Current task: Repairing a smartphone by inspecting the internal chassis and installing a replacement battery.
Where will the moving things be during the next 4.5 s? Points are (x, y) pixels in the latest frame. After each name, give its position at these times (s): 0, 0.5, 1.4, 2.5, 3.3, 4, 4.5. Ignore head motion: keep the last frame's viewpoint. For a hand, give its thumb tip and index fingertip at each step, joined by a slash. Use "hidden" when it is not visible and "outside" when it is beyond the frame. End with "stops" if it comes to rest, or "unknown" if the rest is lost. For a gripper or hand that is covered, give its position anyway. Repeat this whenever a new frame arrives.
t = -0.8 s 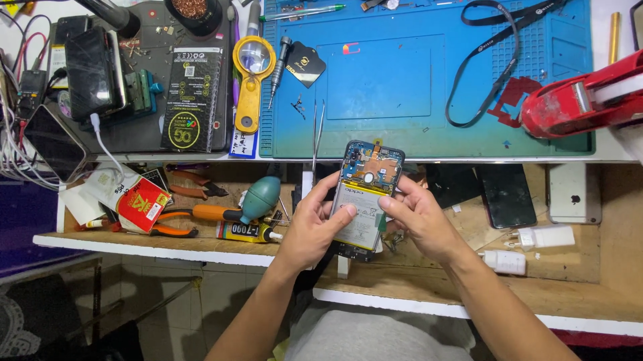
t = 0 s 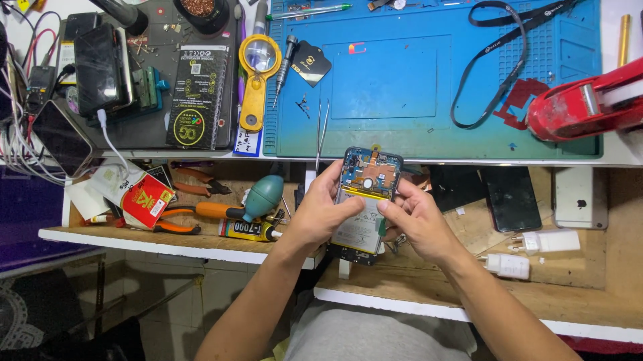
opened smartphone with silver battery: (365, 205) (362, 207) (359, 209) (360, 212) (359, 213) (410, 205) (411, 204)
left hand: (367, 205)/(371, 164) (359, 192)/(365, 167) (373, 198)/(362, 161) (377, 201)/(362, 165) (376, 198)/(358, 152) (388, 223)/(391, 192) (388, 223)/(394, 197)
right hand: (376, 203)/(370, 182) (374, 205)/(366, 187) (373, 209)/(363, 189) (379, 200)/(366, 196) (374, 210)/(363, 190) (416, 172)/(405, 160) (411, 177)/(406, 169)

